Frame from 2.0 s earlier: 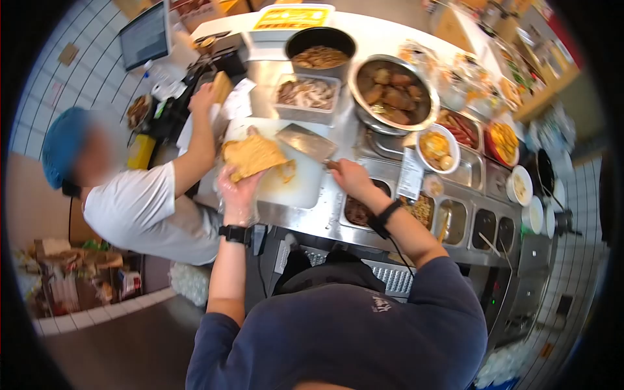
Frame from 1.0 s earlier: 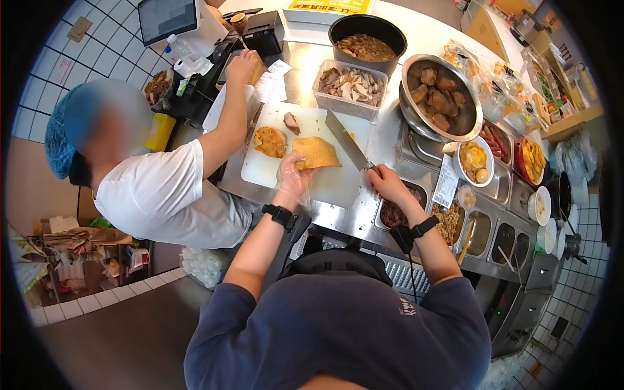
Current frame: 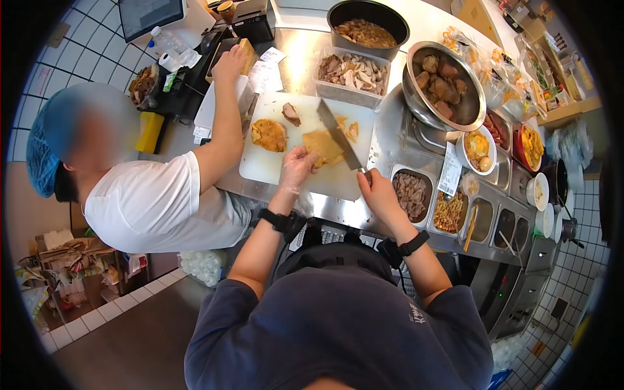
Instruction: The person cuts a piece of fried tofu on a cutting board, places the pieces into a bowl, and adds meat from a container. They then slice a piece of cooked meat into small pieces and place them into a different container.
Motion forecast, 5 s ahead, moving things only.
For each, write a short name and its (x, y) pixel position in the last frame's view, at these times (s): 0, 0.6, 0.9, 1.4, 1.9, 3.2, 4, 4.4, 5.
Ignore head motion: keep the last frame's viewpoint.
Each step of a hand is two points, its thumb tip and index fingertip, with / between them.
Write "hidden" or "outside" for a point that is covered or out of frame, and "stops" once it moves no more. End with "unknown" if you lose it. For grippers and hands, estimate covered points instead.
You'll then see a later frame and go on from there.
cleaver with wooden handle: (340, 137) (334, 149) (327, 141) (328, 142) (323, 145) (318, 155) (336, 137) (338, 148) (353, 148)
left hand: (317, 155)/(316, 157) (314, 161)/(310, 163) (317, 164)/(314, 165) (318, 163)/(315, 166) (314, 162)/(314, 162) (314, 168)/(309, 171) (310, 170)/(307, 170) (317, 168)/(312, 163) (337, 151)/(311, 133)
right hand: (357, 175)/(364, 179) (355, 185)/(366, 186) (345, 171)/(357, 173) (347, 173)/(359, 174) (345, 181)/(358, 183) (337, 186)/(350, 189) (358, 170)/(369, 171) (362, 178)/(374, 174) (374, 176)/(372, 190)

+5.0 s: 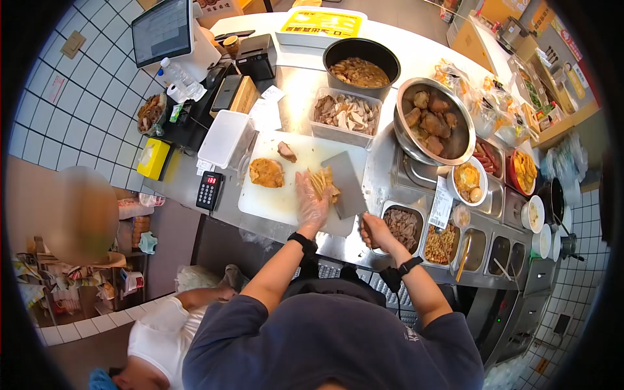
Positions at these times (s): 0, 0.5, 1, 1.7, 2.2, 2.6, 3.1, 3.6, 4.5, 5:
cleaver with wooden handle: (345, 186) (355, 206) (471, 221) (490, 194) (489, 194) (494, 200) (496, 200) (508, 203) (339, 188) (337, 183)
yellow fried tofu sheet: (324, 183) (345, 184) (477, 193) (477, 184) (476, 185) (475, 186) (476, 186) (472, 184) (467, 179) (467, 179)
left hand: (329, 189)/(305, 172) (355, 190)/(340, 174) (482, 201)/(479, 178) (477, 170)/(474, 155) (484, 168)/(480, 151) (477, 179)/(479, 167) (484, 179)/(482, 170) (481, 180)/(479, 171) (305, 215)/(291, 199) (293, 235)/(280, 224)
right hand: (364, 213)/(363, 226) (370, 229)/(370, 242) (472, 241)/(461, 250) (489, 220)/(481, 224) (487, 227)/(482, 229) (491, 231)/(484, 234) (493, 235)/(486, 234) (502, 244)/(494, 242) (368, 223)/(369, 212) (439, 199)/(442, 197)

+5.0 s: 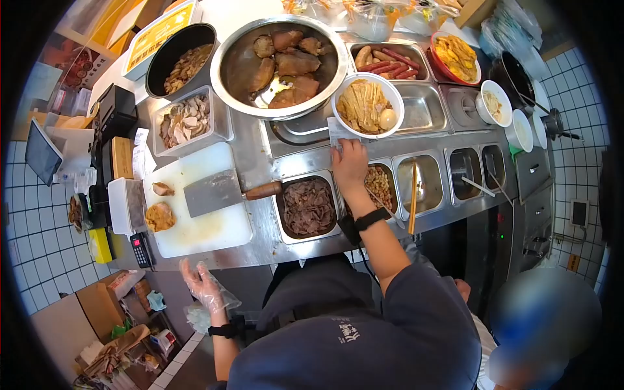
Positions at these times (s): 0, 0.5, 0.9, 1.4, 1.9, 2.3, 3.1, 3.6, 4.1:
left hand: (199, 266)/(186, 261) (205, 261)/(191, 254) (206, 259)/(193, 253) (205, 265)/(193, 259) (207, 263)/(194, 258) (206, 263)/(193, 257) (206, 260)/(193, 255) (187, 250)/(176, 244) (159, 232)/(141, 231)
right hand: (336, 149)/(339, 144) (372, 138)/(376, 138) (348, 165)/(344, 152) (349, 167)/(343, 155) (351, 174)/(342, 159) (350, 178)/(342, 163) unknown

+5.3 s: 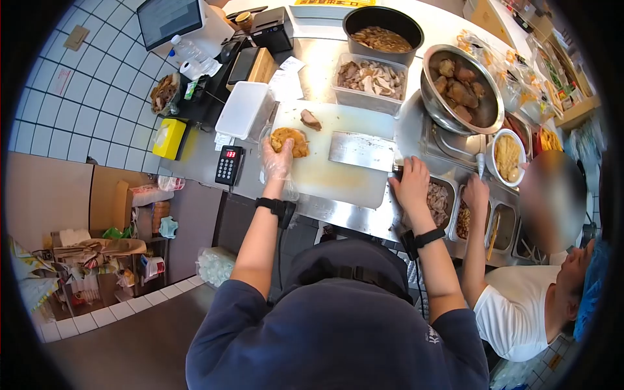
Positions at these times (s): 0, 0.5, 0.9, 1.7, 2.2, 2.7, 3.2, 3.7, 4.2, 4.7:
cleaver with wooden handle: (363, 151) (363, 155) (382, 161) (380, 154) (374, 152) (352, 153) (356, 156) (340, 167) (340, 162) (337, 160)
small piece of cooked meat: (310, 120) (309, 115) (321, 140) (333, 165) (338, 166) (337, 164) (344, 167) (338, 177) stops
left hand: (292, 141)/(274, 134) (320, 117)/(308, 114) (322, 145)/(318, 140) (333, 167)/(338, 163) (334, 174)/(335, 168) (326, 165)/(328, 160) (345, 179)/(344, 171) stops
right hand: (393, 179)/(405, 159) (396, 187)/(404, 179) (396, 199)/(406, 201) (397, 189)/(399, 195) (388, 188)/(396, 195) (368, 187)/(377, 198) (371, 193)/(379, 203) (355, 201)/(369, 206) (361, 191)/(373, 197) (354, 186)/(368, 192)

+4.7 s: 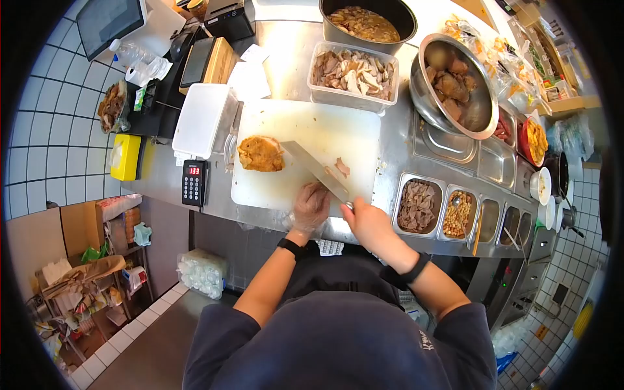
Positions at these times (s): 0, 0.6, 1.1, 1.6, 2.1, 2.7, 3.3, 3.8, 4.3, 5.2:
cleaver with wooden handle: (318, 172) (309, 151) (306, 162) (319, 178) (318, 174) (345, 161) (327, 185) (325, 177) (325, 174) (307, 151)
right hand: (342, 207)/(356, 208) (338, 183)/(349, 187) (338, 191)/(351, 193) (348, 210)/(360, 210) (344, 203)/(356, 206) (373, 198)/(377, 209) (356, 219)/(369, 222) (356, 209)/(367, 215) (358, 207)/(368, 212) (335, 183)/(345, 190)

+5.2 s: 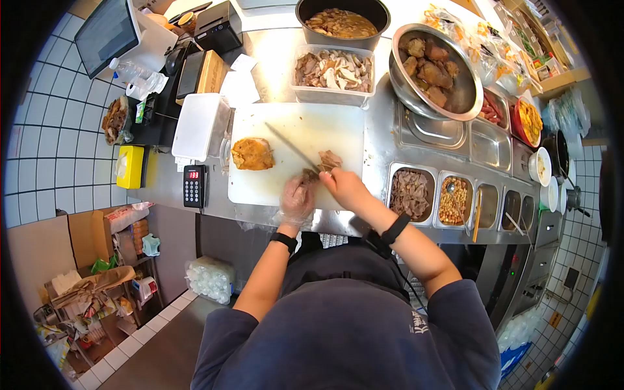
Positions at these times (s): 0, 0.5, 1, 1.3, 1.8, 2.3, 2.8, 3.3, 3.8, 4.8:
cleaver with wooden handle: (293, 147) (294, 165) (292, 164) (290, 161) (306, 152) (306, 178) (286, 156) (289, 147) (294, 144) (291, 154)
right hand: (321, 175)/(333, 182) (320, 193)/(334, 196) (317, 194)/(330, 196) (315, 188)/(327, 189) (334, 179)/(342, 186) (338, 208)/(353, 213) (316, 184)/(330, 184) (320, 173)/(331, 180) (323, 172)/(335, 177) (321, 181)/(334, 186)

